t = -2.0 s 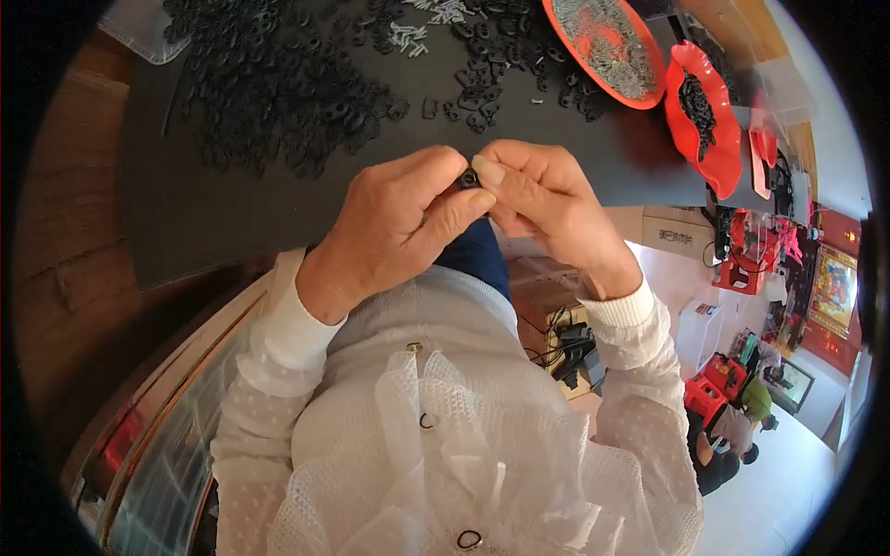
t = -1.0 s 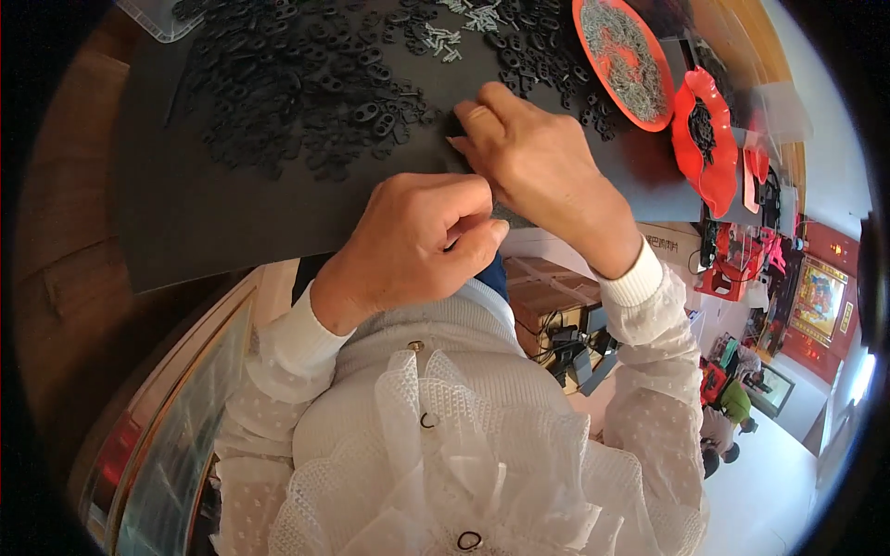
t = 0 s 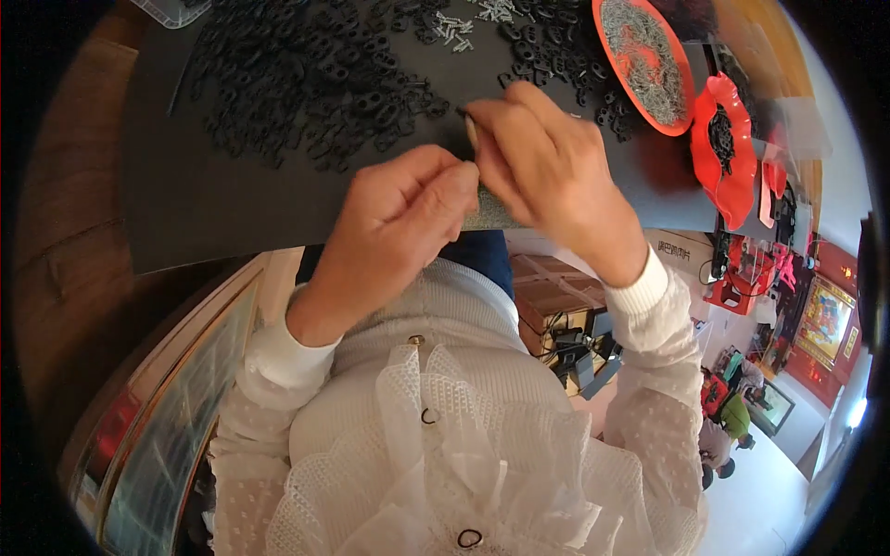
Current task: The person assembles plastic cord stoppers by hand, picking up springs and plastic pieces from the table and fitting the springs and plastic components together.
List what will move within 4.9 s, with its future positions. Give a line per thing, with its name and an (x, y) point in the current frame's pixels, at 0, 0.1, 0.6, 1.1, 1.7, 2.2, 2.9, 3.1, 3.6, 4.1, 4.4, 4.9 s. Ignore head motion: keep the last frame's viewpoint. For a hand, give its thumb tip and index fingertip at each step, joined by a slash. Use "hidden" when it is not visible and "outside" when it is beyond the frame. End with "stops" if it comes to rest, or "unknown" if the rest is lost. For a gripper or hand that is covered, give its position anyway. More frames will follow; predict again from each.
black plastic stopper insert: (463, 111) (453, 147) (457, 149) (462, 150) (457, 155) (454, 158) (452, 158) (452, 158) (445, 149) stops
small metal spring: hidden hidden hidden hidden hidden hidden hidden hidden (477, 61) (472, 113) (468, 133) (471, 144)
left hand: (467, 177)/(467, 206) (463, 162)/(472, 195) (453, 137)/(477, 182) (456, 150)/(460, 167) (453, 160)/(461, 171) (448, 160)/(457, 172) (450, 165)/(453, 174) (450, 165)/(453, 175) (442, 155)/(451, 163) (450, 154)/(453, 154) (448, 148)/(453, 155) (445, 149)/(452, 162)
right hand: (483, 143)/(480, 119) (481, 176)/(476, 138) (486, 203)/(473, 160) (493, 63)/(492, 39) (498, 46)/(510, 38) (505, 60)/(515, 49) (510, 65)/(507, 48) (511, 62)/(508, 47) (510, 90)/(503, 80) (489, 121)/(478, 113) (478, 121)/(485, 138) (462, 128)/(480, 147)

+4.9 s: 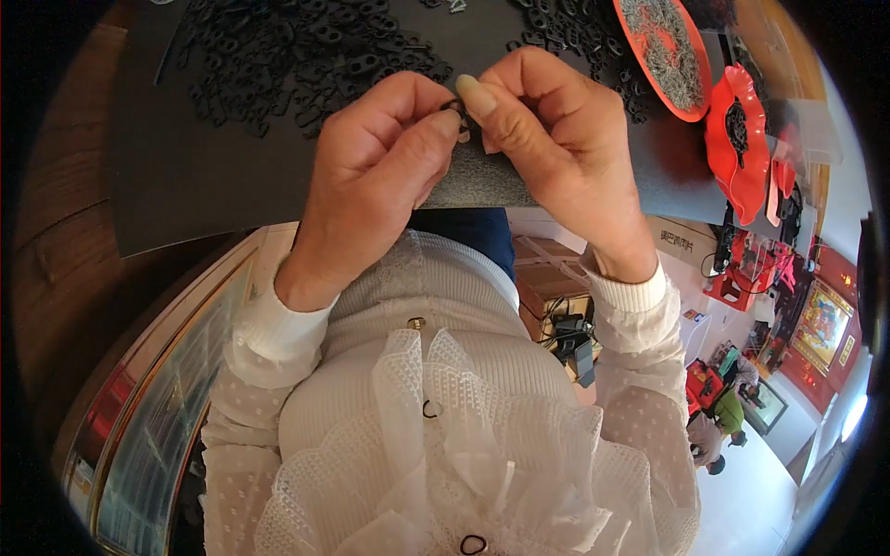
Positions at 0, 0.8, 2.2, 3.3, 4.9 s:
black plastic stopper insert: (456, 115) (464, 136) (438, 122) (425, 130) (450, 136)
small metal spring: (479, 112) (483, 131) (456, 115) (438, 122) (467, 131)
black plastic stopper shell: hidden hidden (458, 35) (437, 107) (475, 125)
left hand: (449, 117)/(457, 131) (458, 141)/(450, 153) (430, 126)/(435, 143) (403, 118)/(422, 139) (438, 133)/(442, 152)
right hand: (468, 93)/(488, 116) outside (463, 11)/(472, 48) (454, 115)/(438, 110) (475, 99)/(488, 133)

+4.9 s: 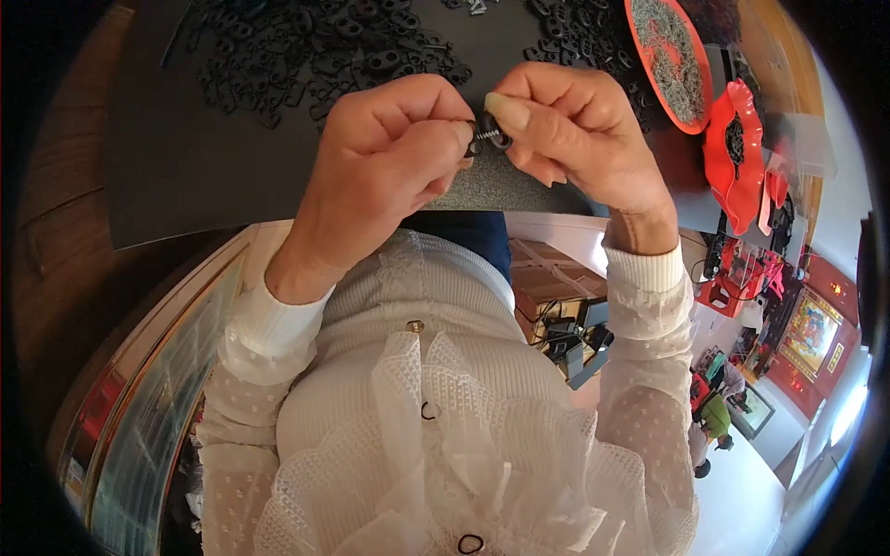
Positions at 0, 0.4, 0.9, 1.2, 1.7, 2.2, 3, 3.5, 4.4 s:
black plastic stopper insert: (471, 139) (494, 169) (497, 172) (475, 145) (488, 149) (493, 143) (495, 146) hidden hidden
small metal spring: (488, 135) (508, 166) (513, 169) (490, 138) (505, 141) (506, 143) hidden hidden hidden
black plastic stopper shell: (496, 129) (506, 123) (518, 115) (523, 112) (525, 136) (526, 141) (516, 147) (502, 115) (508, 150)
left hand: (459, 135)/(462, 154) (482, 159)/(491, 172) (476, 162)/(492, 173) (465, 135)/(475, 153) (480, 135)/(477, 164) (483, 141)/(478, 164) (482, 147)/(484, 161) (477, 125)/(491, 140) (488, 136)/(489, 166)
right hand: (500, 104)/(508, 138) (476, 101)/(465, 116) (482, 107)/(477, 109) (524, 111)/(527, 133) (538, 127)/(528, 150) (532, 135)/(530, 153) (528, 139)/(523, 153) (496, 145)/(519, 100) (486, 191)/(523, 130)

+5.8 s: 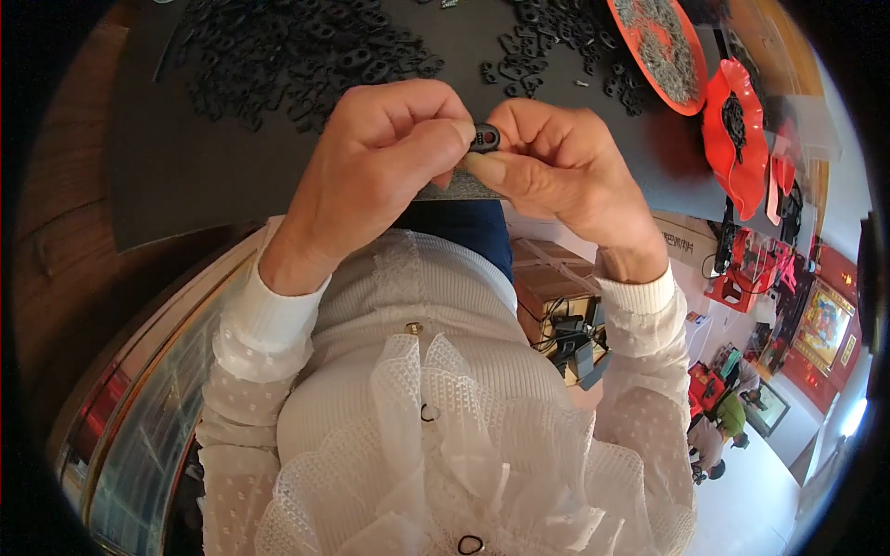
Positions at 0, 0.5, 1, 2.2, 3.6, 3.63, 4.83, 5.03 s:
black plastic stopper shell: (483, 138) (479, 142) (480, 144) (480, 160) (684, 16) stops
black plastic stopper insert: hidden hidden hidden hidden (447, 59) (440, 65) (467, 102) (456, 104)
left hand: (462, 131)/(458, 154) (461, 129)/(455, 160) (452, 127)/(449, 162) (510, 184)/(467, 162) (477, 182)/(449, 187) (477, 182)/(448, 187) (452, 122)/(442, 104) (451, 122)/(438, 119)
right hand: (478, 162)/(506, 179) (480, 169)/(502, 140) (462, 170)/(500, 140) (508, 144)/(521, 200) (467, 70)/(459, 44) (464, 73)/(455, 48) (466, 94)/(480, 130) (466, 101)/(484, 117)

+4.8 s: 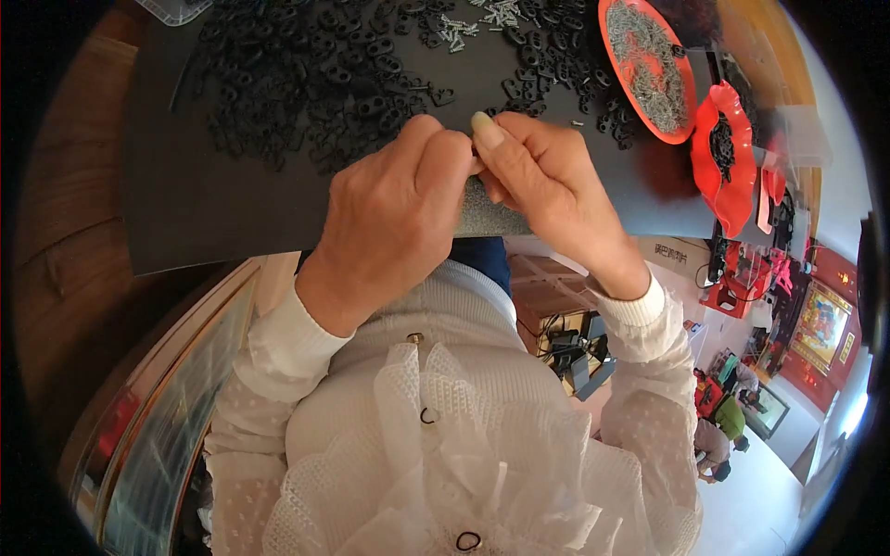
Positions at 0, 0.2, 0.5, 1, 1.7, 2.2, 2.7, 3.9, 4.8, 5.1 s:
black plastic stopper insert: (474, 150) (465, 156) (462, 175) (463, 173) (458, 181) (457, 169) (463, 170) (466, 183) (466, 197) (468, 194)
small metal spring: hidden hidden hidden hidden hidden (474, 151) (475, 156) (479, 181) (481, 189) (482, 192)
left hand: (460, 168)/(452, 154) (461, 172)/(449, 170) (452, 183)/(445, 193) (448, 174)/(452, 188) (444, 181)/(447, 192) (443, 177)/(446, 189) (448, 181)/(452, 188) (458, 189)/(444, 203) (459, 201)/(438, 211) (456, 199)/(448, 209)
right hand: (474, 144)/(485, 175) (476, 157)/(490, 165) (477, 146)/(494, 139) (521, 38)/(524, 27) (507, 86)/(495, 68) (483, 146)/(489, 153) (482, 147)/(490, 163) (487, 181)/(493, 176) (483, 194)/(491, 187) (489, 117)/(495, 101)

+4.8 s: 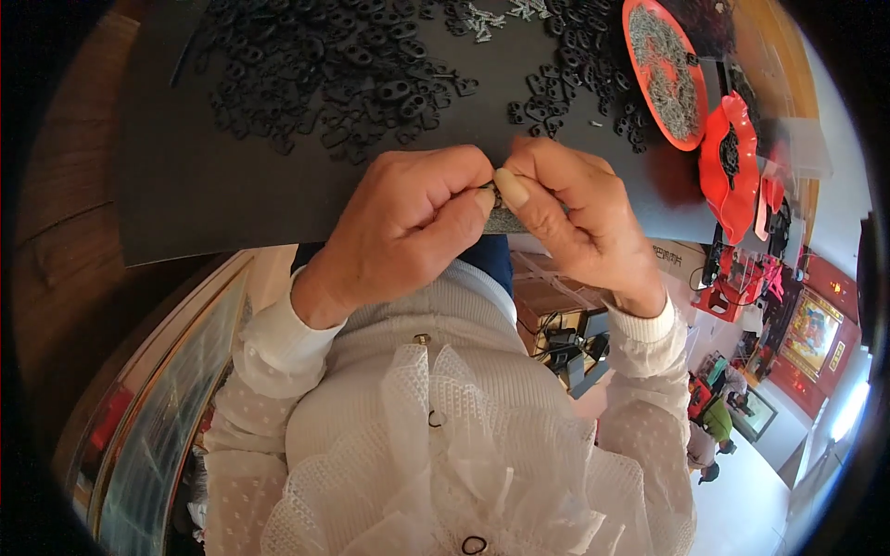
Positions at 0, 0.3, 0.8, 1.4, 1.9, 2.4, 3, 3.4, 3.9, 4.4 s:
black plastic stopper insert: (491, 193) (493, 191) (492, 201) (489, 217) (491, 217) (485, 214) (472, 203) (472, 188) (479, 176) (485, 174)
small metal spring: (507, 186) (508, 189) (508, 201) (505, 219) (506, 217) (503, 214) (488, 199) (488, 184) (494, 170) (499, 168)
black plastic stopper shell: hidden hidden hidden (423, 109) (442, 105) (469, 127) (506, 159) stops
left hand: (484, 197)/(460, 206) (481, 195)/(471, 205) (479, 202)/(470, 214) (472, 221)/(460, 226) (472, 220)/(461, 224) (468, 216)/(461, 223) (457, 203)/(451, 216) (460, 189)/(460, 205) (467, 170)/(470, 195) (481, 169)/(478, 186)
right hand: (509, 191)/(516, 185) (516, 111)/(522, 95) (492, 99)/(478, 78) (449, 115)/(433, 90) (452, 114)/(450, 83) (486, 115)/(469, 109) (521, 139)/(488, 128) (524, 153)/(496, 139) (529, 152)/(504, 127) (525, 158)/(505, 130)

